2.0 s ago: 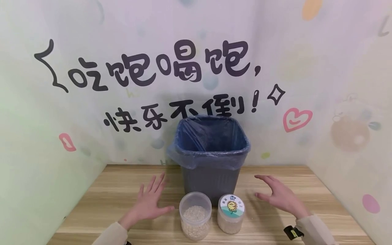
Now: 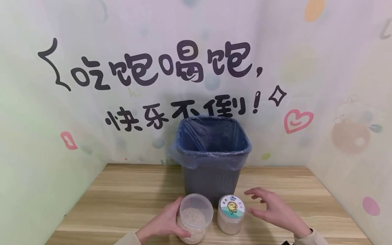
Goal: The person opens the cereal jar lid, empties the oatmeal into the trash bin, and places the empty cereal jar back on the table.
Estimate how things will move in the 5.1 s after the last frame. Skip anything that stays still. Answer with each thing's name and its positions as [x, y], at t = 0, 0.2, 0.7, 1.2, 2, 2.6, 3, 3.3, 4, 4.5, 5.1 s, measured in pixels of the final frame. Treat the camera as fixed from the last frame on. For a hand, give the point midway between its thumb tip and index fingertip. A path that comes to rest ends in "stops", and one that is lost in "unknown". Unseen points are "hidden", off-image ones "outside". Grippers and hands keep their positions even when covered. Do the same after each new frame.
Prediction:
clear plastic cereal jar: [194, 221] [195, 221] [199, 223] [200, 226] [200, 230] [199, 231] [197, 234] stops
translucent round jar lid: [197, 210] [198, 210] [206, 216] [213, 223] [216, 227] [213, 228] [212, 232] stops
left hand: [191, 218] [192, 218] [199, 222] [205, 226] [206, 226] [207, 226] [209, 228] stops
right hand: [245, 202] [240, 204] [225, 215] [214, 220] [208, 223] [205, 226] [206, 234] [205, 240] [208, 227] [205, 230] [206, 240]

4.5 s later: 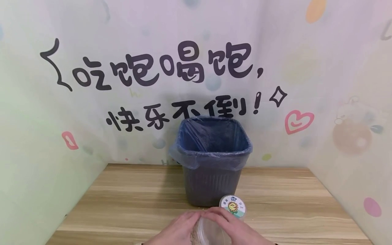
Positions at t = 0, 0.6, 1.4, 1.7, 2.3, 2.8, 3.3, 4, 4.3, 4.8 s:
translucent round jar lid: [213, 232] [214, 233] [209, 232] [212, 231] [212, 231] [211, 232] [210, 235] [207, 239] [207, 234] [213, 229]
left hand: [206, 229] [208, 231] [207, 231] [205, 230] [208, 229] [207, 233] [205, 241] [205, 235] [203, 236] [201, 232]
right hand: [206, 230] [207, 240] outside [205, 232] [205, 240] outside outside outside outside [205, 239]

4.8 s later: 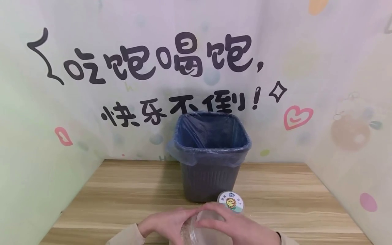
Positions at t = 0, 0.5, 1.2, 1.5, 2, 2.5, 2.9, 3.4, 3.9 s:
clear plastic cereal jar: [191, 231] [183, 224] [163, 200] [155, 184] [146, 152] [140, 145] [134, 144] [132, 136] [144, 117]
translucent round jar lid: [212, 228] [240, 208] [258, 192] [253, 198] [251, 200] [254, 200] stops
left hand: [199, 229] [184, 220] [162, 195] [155, 178] [147, 146] [140, 139] [133, 138] [131, 130] [143, 112]
right hand: [204, 238] [234, 213] [251, 194] [247, 200] [245, 202] [253, 149] [245, 126] [242, 132] [243, 133]

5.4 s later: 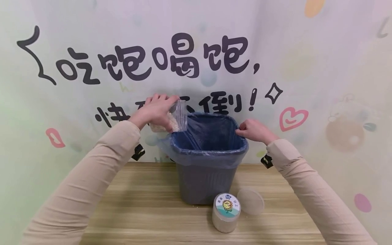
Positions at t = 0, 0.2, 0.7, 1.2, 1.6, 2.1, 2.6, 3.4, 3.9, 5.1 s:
clear plastic cereal jar: [171, 116] [172, 116] [173, 117] [175, 117] [176, 117] [179, 118] stops
left hand: [175, 114] [176, 115] [178, 115] [180, 116] [181, 116] [182, 117] [183, 117] [183, 118] [184, 119] [181, 115]

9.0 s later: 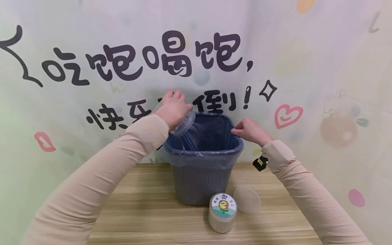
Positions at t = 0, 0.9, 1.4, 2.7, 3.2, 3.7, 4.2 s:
clear plastic cereal jar: [178, 118] [177, 114] [180, 112] [190, 98] [188, 110] [149, 104] [143, 156]
left hand: [180, 116] [189, 110] [195, 114] [191, 101] [188, 109] [148, 106] [142, 152]

